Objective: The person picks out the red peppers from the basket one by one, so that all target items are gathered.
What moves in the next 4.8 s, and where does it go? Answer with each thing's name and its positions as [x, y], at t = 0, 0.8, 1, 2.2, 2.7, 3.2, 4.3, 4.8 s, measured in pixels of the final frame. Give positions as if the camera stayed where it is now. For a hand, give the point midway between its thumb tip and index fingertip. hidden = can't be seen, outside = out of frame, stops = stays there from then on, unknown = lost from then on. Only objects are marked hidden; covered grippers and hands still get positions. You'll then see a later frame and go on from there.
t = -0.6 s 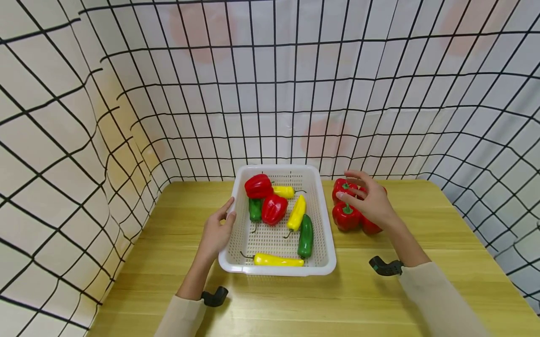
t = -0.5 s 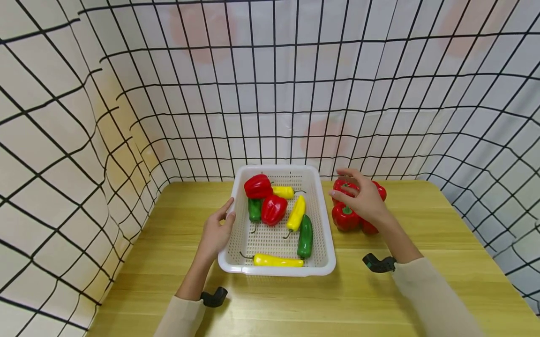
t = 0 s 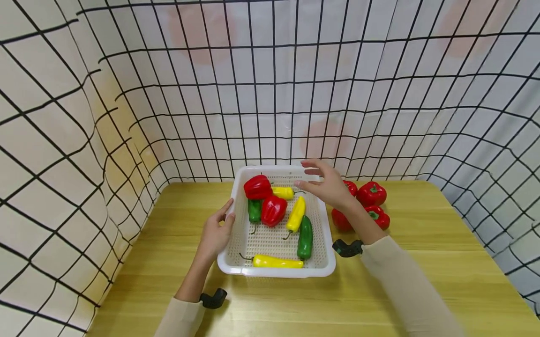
red bell pepper: [273, 211] [273, 211] [273, 211] [271, 216] [273, 211] [270, 206] [318, 196] [342, 203]
right hand: [302, 173] [276, 189] [275, 194] [272, 208] [270, 209] [271, 201] [319, 194] [345, 198]

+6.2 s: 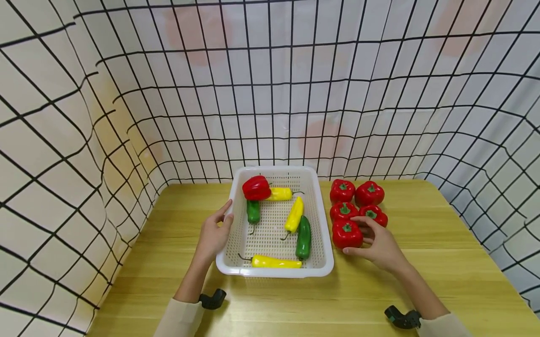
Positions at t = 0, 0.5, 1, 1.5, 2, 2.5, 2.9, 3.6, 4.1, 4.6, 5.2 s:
red bell pepper: [256, 188] [256, 188] [256, 188] [256, 188] [256, 188] [256, 188] [256, 188] [256, 188] [259, 196] [261, 203] [268, 202]
right hand: [350, 233] [352, 235] [356, 231] [359, 207] [330, 186] [301, 176] [278, 171] [268, 182] [266, 190] [266, 198] [267, 196]

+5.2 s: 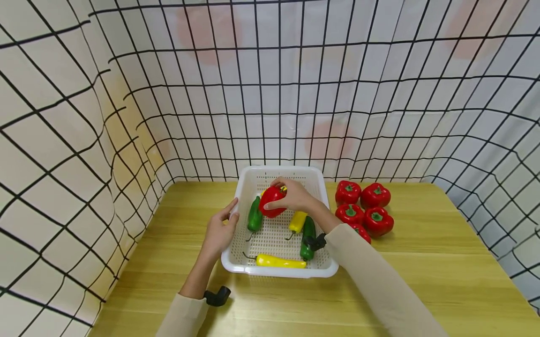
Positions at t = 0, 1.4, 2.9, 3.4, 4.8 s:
red bell pepper: [273, 201] [304, 182] [392, 220] [393, 233] [389, 246]
right hand: [272, 196] [304, 179] [388, 218] [392, 229] [388, 241]

